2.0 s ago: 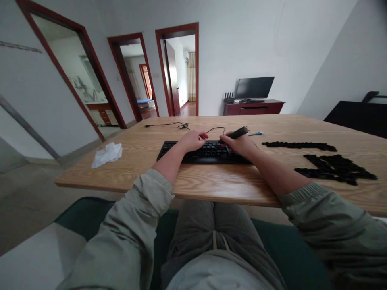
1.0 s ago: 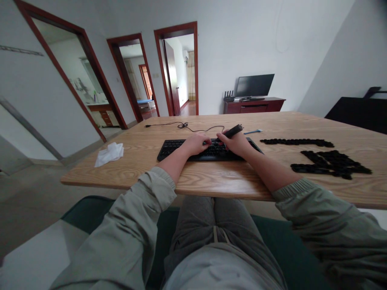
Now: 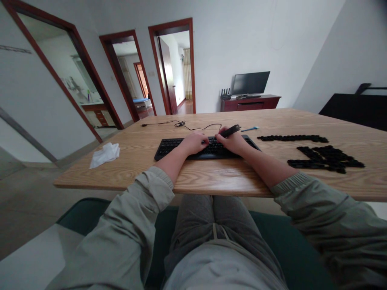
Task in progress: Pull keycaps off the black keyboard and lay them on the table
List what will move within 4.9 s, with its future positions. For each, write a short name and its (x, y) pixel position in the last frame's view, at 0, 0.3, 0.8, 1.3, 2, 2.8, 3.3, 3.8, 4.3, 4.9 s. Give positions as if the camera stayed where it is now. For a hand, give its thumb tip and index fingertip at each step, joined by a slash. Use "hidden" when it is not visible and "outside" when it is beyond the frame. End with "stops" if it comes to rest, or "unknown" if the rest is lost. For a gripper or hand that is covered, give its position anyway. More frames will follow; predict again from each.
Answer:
black-handled prying tool: (230, 131) (229, 135) (225, 129) (214, 124) (213, 124) (214, 124) (213, 123) (204, 116) (166, 105) (173, 107)
black keycap: hidden hidden hidden hidden hidden hidden hidden (207, 143) (208, 143) (284, 124)
left hand: (207, 144)/(209, 145) (208, 145)/(209, 146) (215, 142)/(215, 135) (212, 139)/(211, 139) (211, 133)/(207, 135) (212, 133)/(207, 135) (212, 133)/(208, 135) (205, 126)/(203, 131) (177, 112)/(182, 119) (183, 114)/(185, 122)
right hand: (215, 136)/(219, 137) (216, 140)/(218, 139) (215, 139)/(214, 135) (215, 137)/(213, 137) (212, 146)/(207, 143) (211, 144)/(206, 144) (211, 144)/(206, 144) (210, 145)/(203, 136) (210, 146)/(208, 145) (292, 125)/(292, 126)

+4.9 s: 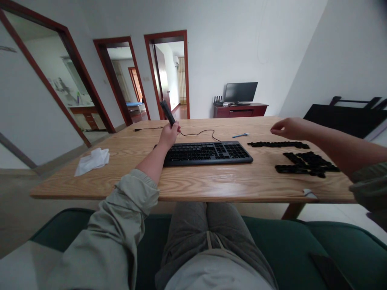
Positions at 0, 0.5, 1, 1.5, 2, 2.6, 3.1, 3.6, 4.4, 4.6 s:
black-handled prying tool: (167, 113) (171, 114) (171, 113) (172, 113) (200, 128) (216, 128) (216, 135) (215, 135) (217, 134) (214, 134)
black keycap: (272, 131) (291, 147) (296, 144) (296, 144) hidden hidden hidden hidden hidden hidden
left hand: (177, 120)/(179, 128) (179, 122)/(181, 130) (179, 122)/(181, 130) (180, 122)/(180, 130) (201, 138)/(201, 139) (178, 135)/(176, 139) (176, 140)/(174, 144) (198, 148)/(199, 148) stops
right hand: (279, 132)/(279, 134) (290, 148)/(294, 149) (298, 145)/(297, 146) (300, 135)/(298, 136) (199, 129)/(199, 132) (205, 132)/(209, 135) (205, 140)/(207, 139) (204, 139)/(206, 139) (206, 140)/(207, 143) (204, 139)/(207, 145)

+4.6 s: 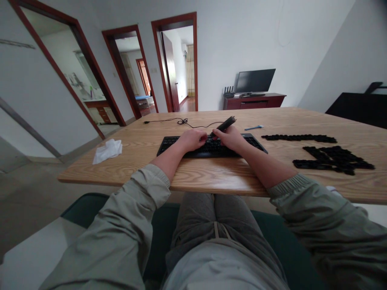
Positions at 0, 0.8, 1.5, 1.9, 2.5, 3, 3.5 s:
black-handled prying tool: (224, 125) (223, 126) (221, 126) (221, 127) (224, 130) (223, 125) (215, 122)
left hand: (205, 140)/(206, 141) (205, 141)/(204, 143) (204, 141)/(206, 141) (205, 142)/(207, 143) (207, 142)/(206, 144) (218, 139)/(216, 125) (214, 133)/(212, 127)

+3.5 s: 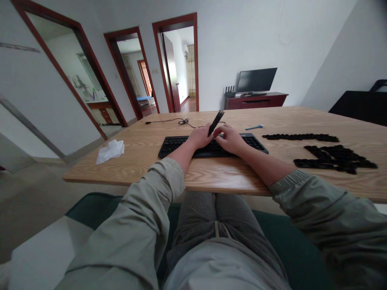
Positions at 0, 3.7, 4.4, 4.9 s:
black-handled prying tool: (215, 122) (174, 105) (174, 105) (180, 105)
left hand: (215, 133)/(212, 127) (184, 110)/(183, 115) (184, 110)/(182, 115) (186, 115)/(186, 115)
right hand: (217, 138)/(214, 135) (320, 142)/(317, 141) (319, 141)/(317, 140) unknown

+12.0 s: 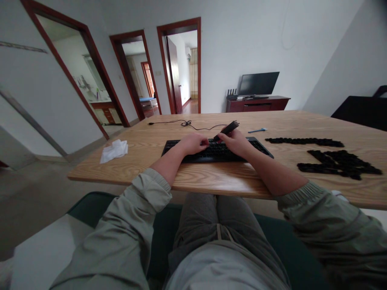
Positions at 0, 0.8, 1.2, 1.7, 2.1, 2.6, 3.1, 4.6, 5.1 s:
black-handled prying tool: (227, 130) (229, 131) (232, 132) (227, 140) (230, 137) (230, 135) (221, 129) (235, 131) (240, 132)
right hand: (218, 135)/(220, 138) (221, 137)/(221, 135) (224, 140)/(219, 138) (215, 143)/(215, 139) (217, 143)/(217, 141) (216, 142)/(215, 141) (211, 139)/(212, 140) (219, 135)/(216, 140) (224, 132)/(222, 136)

